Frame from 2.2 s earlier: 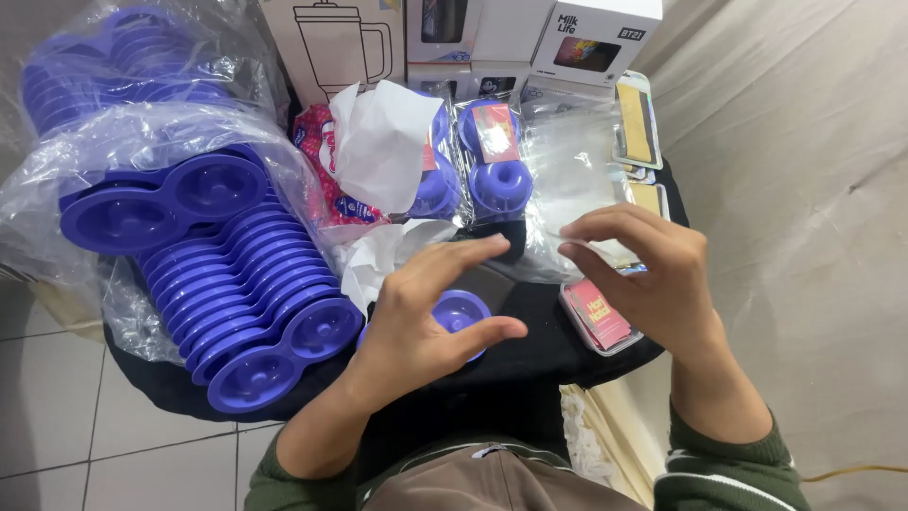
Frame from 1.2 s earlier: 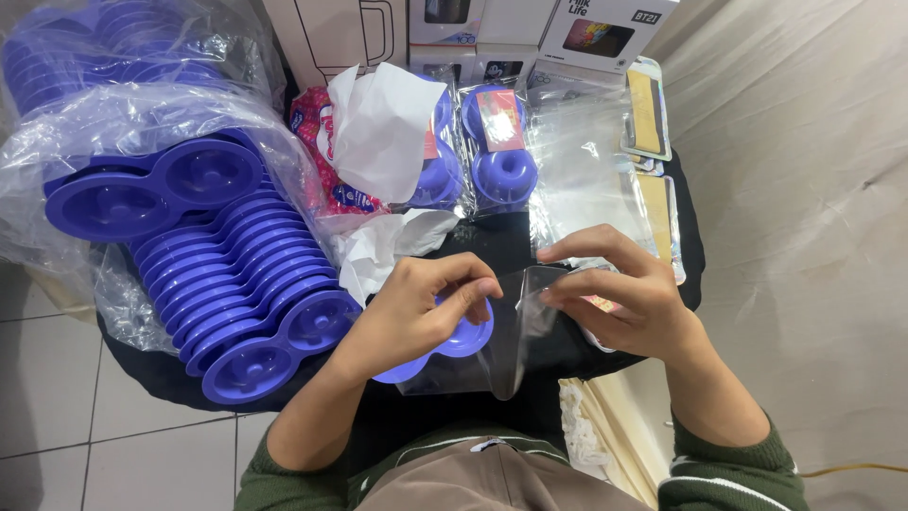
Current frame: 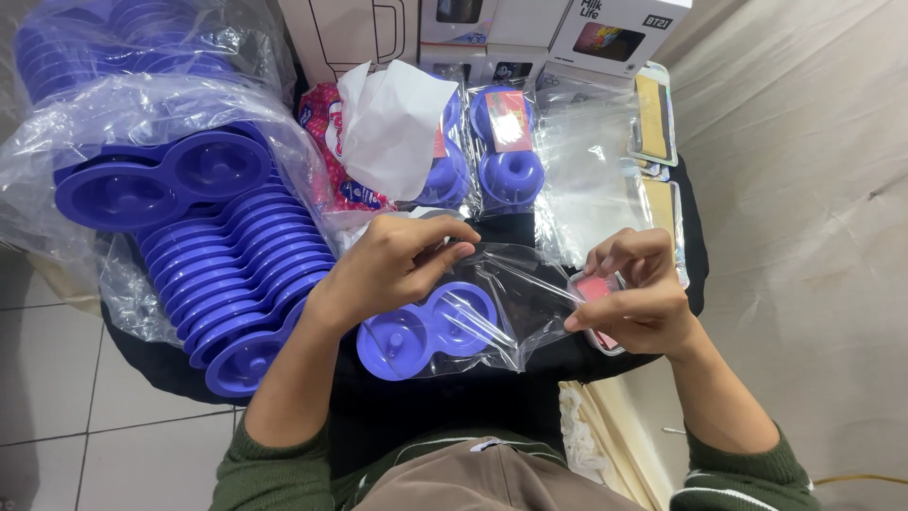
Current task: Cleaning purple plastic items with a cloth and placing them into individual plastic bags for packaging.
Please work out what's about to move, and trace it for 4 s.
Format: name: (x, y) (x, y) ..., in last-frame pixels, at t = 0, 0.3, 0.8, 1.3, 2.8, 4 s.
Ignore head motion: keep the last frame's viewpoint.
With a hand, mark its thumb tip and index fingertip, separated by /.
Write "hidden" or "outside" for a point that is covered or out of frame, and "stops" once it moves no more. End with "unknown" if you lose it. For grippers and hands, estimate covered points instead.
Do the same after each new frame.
clear plastic bag: (475, 309) (480, 325) (526, 291) (508, 314) (390, 267) (271, 282)
purple double donut mold: (428, 331) (428, 331) (428, 331) (428, 331) (428, 331) (468, 324)
left hand: (468, 241)/(480, 239) (464, 251)/(479, 239) (511, 401)/(534, 451) (445, 279)/(475, 260) (425, 314)/(348, 271) (337, 277)/(274, 245)
right hand: (575, 319)/(575, 326) (585, 340)/(588, 349) (571, 274)/(575, 279) (577, 323)/(573, 345) (516, 275)/(618, 199) (527, 317)/(539, 314)

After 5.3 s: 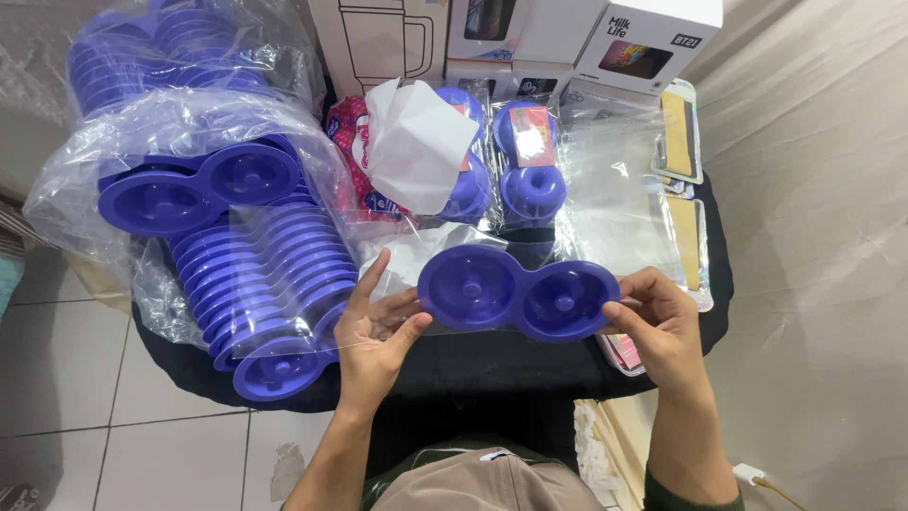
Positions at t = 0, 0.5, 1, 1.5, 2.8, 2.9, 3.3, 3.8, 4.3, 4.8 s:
clear plastic bag: (362, 277) (395, 290) (423, 285) (429, 285) (434, 285) (434, 284) (434, 284) (401, 263) (412, 282) (417, 270)
purple double donut mold: (518, 294) (516, 297) (510, 314) (512, 318) (515, 319) (517, 325) (518, 326) (492, 297) (480, 303) (462, 296)
left hand: (431, 318)/(381, 250) (460, 323)/(411, 260) (460, 328)/(442, 288) (462, 330)/(449, 292) (453, 319)/(454, 289) (455, 323)/(454, 290) (454, 325)/(446, 286) (452, 321)/(426, 282) (420, 305)/(396, 259) (449, 305)/(384, 246)
right hand: (605, 304)/(610, 300) (599, 303)/(604, 301) (608, 298)/(606, 264) (572, 283)/(586, 257) (592, 308)/(585, 301) (606, 298)/(598, 301) (622, 316)/(626, 329) (580, 335)/(590, 322) (569, 328)/(575, 317) (544, 328)/(546, 319)

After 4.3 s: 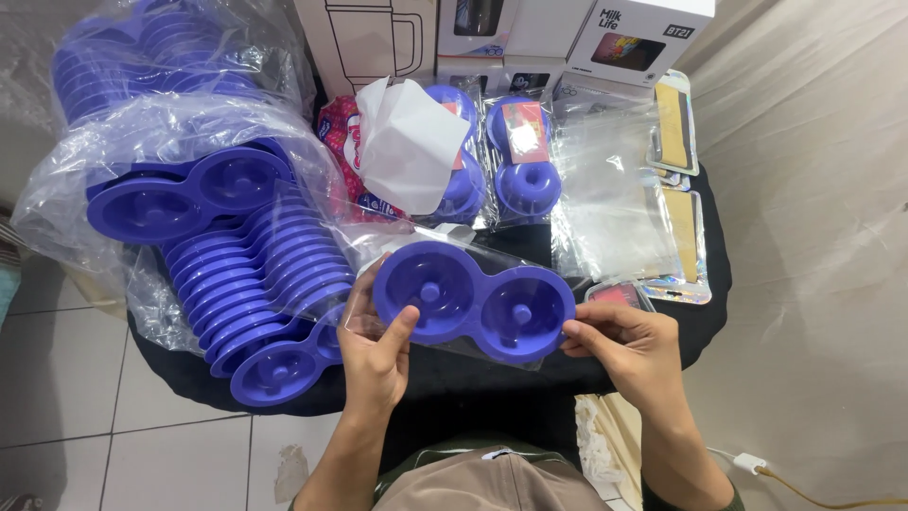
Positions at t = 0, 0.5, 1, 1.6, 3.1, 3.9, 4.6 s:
clear plastic bag: (404, 284) (410, 271) (451, 287) (464, 293) (553, 341) (477, 316) (486, 328)
purple double donut mold: (474, 302) (455, 296) (431, 279) (423, 292) (503, 331) (429, 319) (442, 324)
red greeting card: (617, 302) (617, 302) (617, 302) (617, 302) hidden (630, 315) (656, 309)
left hand: (413, 306)/(388, 260) (443, 305)/(376, 248) (494, 320)/(462, 282) (423, 313)/(396, 282) (419, 322)/(445, 287) (382, 345)/(381, 307) (393, 350)/(394, 311)
right hand: (565, 325)/(571, 314) (540, 326)/(542, 316) (588, 320)/(526, 301) (564, 320)/(563, 275) (620, 348)/(634, 351) (618, 330)/(638, 313) (654, 314)/(703, 275)

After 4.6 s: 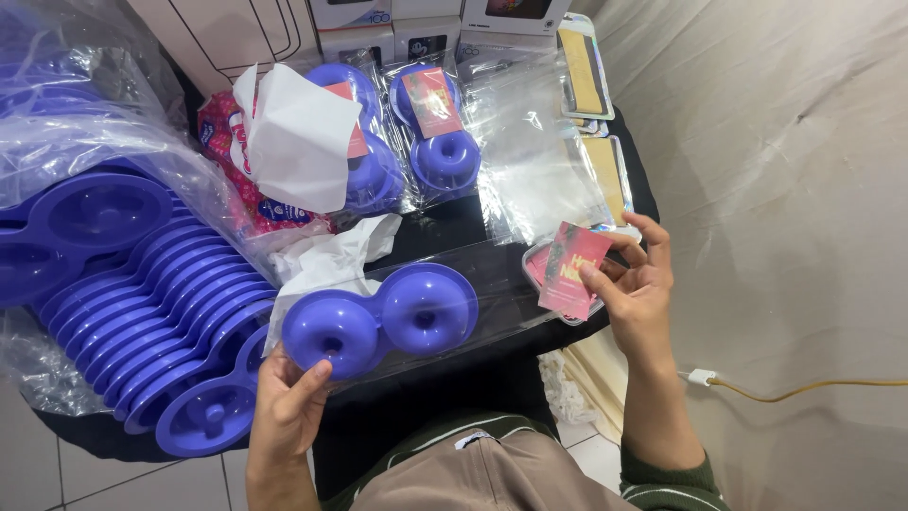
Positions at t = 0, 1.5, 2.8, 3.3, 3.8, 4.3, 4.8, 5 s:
clear plastic bag: (426, 315) (451, 304) (458, 300) (444, 270) (453, 283) (449, 290) stops
purple double donut mold: (379, 321) (413, 310) (412, 313) (414, 292) (453, 286) (450, 300) stops
red greeting card: (573, 270) (503, 306) (414, 322) (416, 310) (456, 305) (454, 327) (441, 323) (444, 327)
left hand: (329, 360)/(326, 317) (366, 344)/(351, 307) (365, 349)/(359, 307) (356, 341)/(367, 308) (409, 352)/(418, 308) (416, 298)/(395, 262) (386, 273)/(386, 273) (392, 275)/(387, 275)
right hand: (585, 268)/(624, 221) (555, 305)/(550, 293) (607, 214)/(501, 236) (593, 201)/(576, 121) (553, 212)/(532, 186) (516, 232)/(463, 231) (522, 249)/(493, 232) (510, 253)/(519, 218)

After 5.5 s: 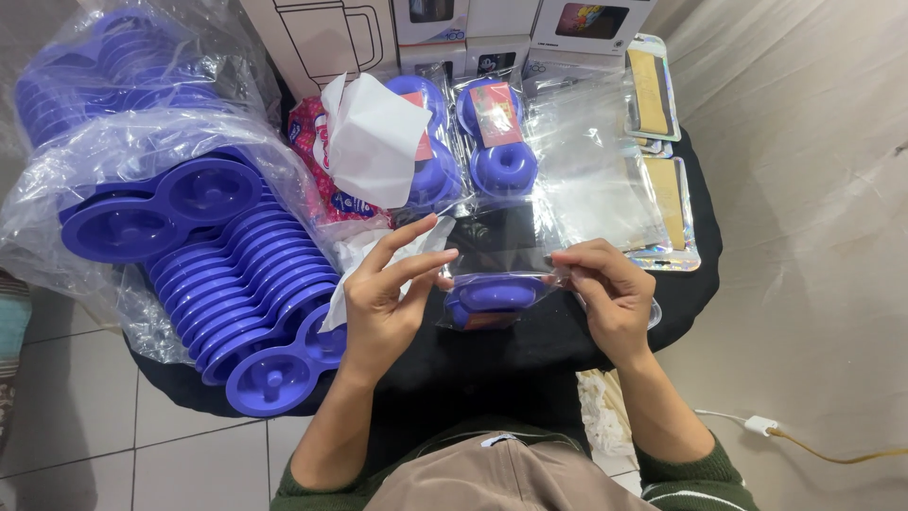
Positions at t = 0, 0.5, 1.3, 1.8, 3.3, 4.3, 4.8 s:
clear plastic bag: (495, 291) (496, 286) (500, 286) (501, 287) (495, 322) (479, 334) (479, 317)
purple double donut mold: (495, 299) (496, 293) (500, 286) (501, 288) (494, 321) (479, 336) (479, 321)
red greeting card: (488, 319) (491, 314) (491, 307) (494, 309) (493, 342) (486, 359) (485, 343)
left hand: (429, 264)/(452, 258) (445, 254)/(463, 248) (455, 250)/(466, 244) (460, 252)/(468, 249) (484, 297)/(469, 280) (473, 332)/(444, 299) (471, 328)/(457, 297)
right hand: (571, 265)/(557, 255) (569, 266)/(559, 260) (565, 269)/(562, 263) (567, 264)/(564, 259) (558, 261)/(552, 253) (530, 314)/(545, 278) (525, 296)/(534, 253)

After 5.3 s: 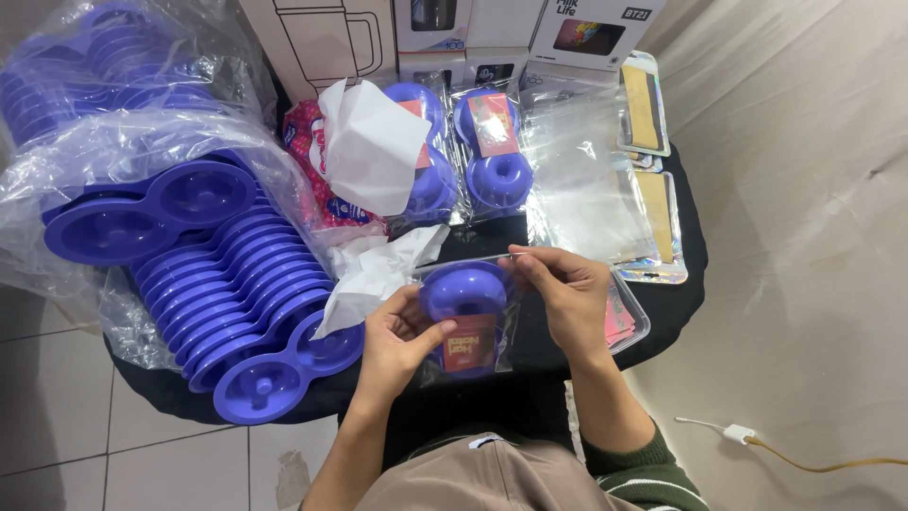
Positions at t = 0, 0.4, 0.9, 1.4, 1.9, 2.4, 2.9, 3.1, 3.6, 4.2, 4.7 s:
clear plastic bag: (467, 315) (472, 318) (477, 328) (477, 324) (475, 314) (515, 134) (489, 135) (486, 135) (476, 138) stops
purple double donut mold: (465, 315) (471, 318) (477, 328) (475, 326) (475, 316) (518, 134) (489, 135) (486, 135) (476, 138) stops
red greeting card: (468, 342) (470, 347) (476, 352) (472, 350) (480, 330) (519, 128) (490, 122) (489, 123) (481, 127) stops
white wiping cloth: (373, 275) (373, 275) (373, 275) (373, 275) (373, 275) (373, 275) (373, 275) (373, 275) (381, 272) (608, 278) (575, 271)
purple double donut mold: (291, 366) (291, 366) (291, 366) (291, 366) (291, 366) (291, 366) (291, 366) (291, 366) (291, 366) (305, 370) (443, 258)
left hand: (459, 324)/(446, 293) (470, 327)/(453, 288) (481, 333)/(472, 296) (478, 337)/(468, 314) (471, 305)/(467, 289) (445, 341)/(454, 311) (436, 351)/(446, 327) (439, 354)/(449, 330) (316, 412)/(269, 438) (275, 424)/(258, 442) (385, 315)/(357, 303)
right hand: (518, 255)/(513, 246) (550, 224)/(547, 189) (460, 284)/(459, 273) (524, 198)/(512, 200) (505, 333)/(519, 265) (538, 123)/(552, 100) (512, 118)/(520, 90) (509, 116)/(506, 114) (409, 313)/(405, 287) (658, 268)/(664, 250) (615, 271)/(617, 258)

